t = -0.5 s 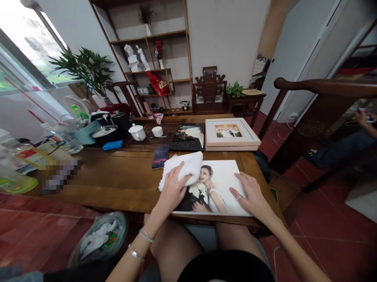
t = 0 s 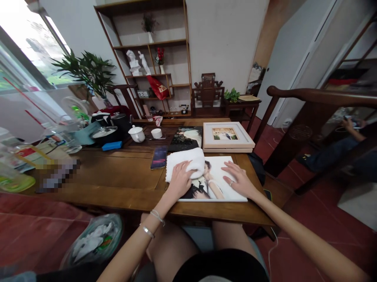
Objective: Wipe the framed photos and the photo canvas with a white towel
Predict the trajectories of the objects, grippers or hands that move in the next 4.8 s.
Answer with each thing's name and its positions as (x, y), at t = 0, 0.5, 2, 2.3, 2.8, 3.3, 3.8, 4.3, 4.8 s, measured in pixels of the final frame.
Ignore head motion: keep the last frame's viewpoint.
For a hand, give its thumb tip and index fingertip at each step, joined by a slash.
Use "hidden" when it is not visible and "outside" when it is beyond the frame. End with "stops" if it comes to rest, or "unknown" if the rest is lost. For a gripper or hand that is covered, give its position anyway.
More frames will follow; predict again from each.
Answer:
white towel: (186, 165) (185, 164) (184, 161) (184, 170) (186, 162) (197, 201) (189, 174) (187, 163) (194, 188)
left hand: (189, 176)/(197, 170) (187, 176)/(197, 170) (191, 167)/(196, 161) (191, 184)/(197, 177) (193, 172)/(198, 167) (201, 227)/(210, 216) (194, 189)/(203, 182) (193, 175)/(200, 167) (199, 208)/(207, 198)

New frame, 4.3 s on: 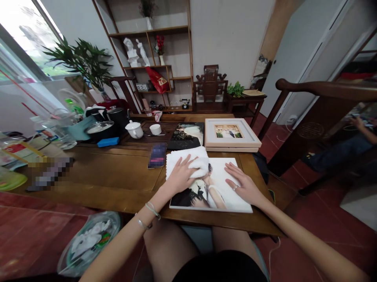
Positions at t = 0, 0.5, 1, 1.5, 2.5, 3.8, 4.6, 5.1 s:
white towel: (187, 164) (194, 192) (194, 185) (188, 162) (192, 175) (194, 165) (189, 159) (197, 213)
left hand: (193, 177)/(201, 169) (200, 214)/(208, 204) (198, 206)/(206, 199) (189, 173)/(197, 168) (197, 193)/(206, 187) (203, 178)/(208, 172) (190, 170)/(198, 166) (198, 249)/(200, 244)

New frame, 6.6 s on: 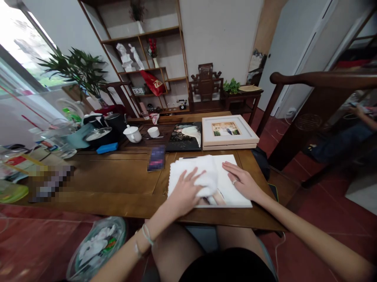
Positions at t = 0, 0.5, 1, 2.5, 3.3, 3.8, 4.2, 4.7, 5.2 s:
white towel: (193, 177) (193, 163) (196, 213) (195, 186) (198, 178) (201, 170) (216, 206) (189, 172) (212, 159)
left hand: (199, 195)/(207, 188) (199, 176)/(205, 171) (192, 241)/(203, 239) (201, 208)/(208, 200) (206, 195)/(211, 188) (208, 184)/(214, 177) (237, 221)/(232, 207) (191, 188)/(202, 180) (218, 165)/(223, 166)

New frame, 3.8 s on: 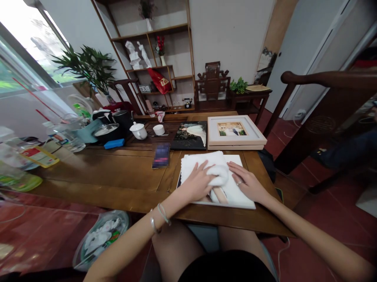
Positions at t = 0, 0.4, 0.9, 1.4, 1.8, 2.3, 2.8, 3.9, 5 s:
white towel: (205, 170) (219, 206) (193, 171) (217, 159) (217, 156) (196, 177) (190, 160) (205, 197) (198, 174)
left hand: (212, 184)/(218, 177) (241, 223)/(236, 209) (195, 188)/(206, 179) (223, 166)/(228, 167) (225, 163)/(227, 162) (197, 195)/(209, 189) (193, 170)/(202, 164) (204, 219)/(218, 210) (197, 191)/(205, 187)

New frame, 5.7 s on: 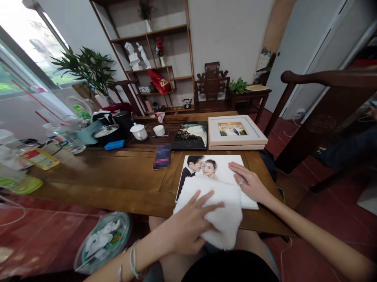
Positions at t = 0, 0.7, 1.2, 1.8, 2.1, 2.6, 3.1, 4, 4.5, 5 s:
white towel: (209, 209) (199, 191) (198, 165) (219, 194) (205, 165) (217, 190) (229, 157) (197, 177) (195, 163) (210, 211)
left hand: (200, 234)/(219, 232) (201, 214)/(213, 207) (204, 179)/(211, 172) (233, 221)/(236, 206) (218, 178)/(219, 170) (235, 220)/(233, 207) (236, 157)/(241, 155) (196, 187)/(207, 182) (199, 177)/(205, 170) (208, 236)/(221, 229)

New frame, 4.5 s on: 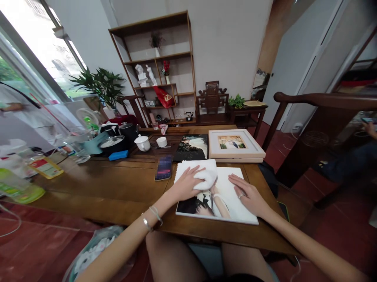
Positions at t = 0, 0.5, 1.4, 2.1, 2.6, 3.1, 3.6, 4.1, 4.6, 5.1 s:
white towel: (196, 175) (210, 225) (196, 197) (194, 207) (189, 179) (193, 194) (194, 171) (204, 189) (203, 193) (193, 174)
left hand: (200, 189)/(206, 182) (208, 253)/(222, 245) (198, 225)/(209, 218) (199, 228)/(204, 224) (194, 192)/(200, 188) (196, 216)/(205, 211) (199, 184)/(207, 177) (210, 209)/(218, 201) (207, 215)/(218, 209) (199, 189)/(207, 182)

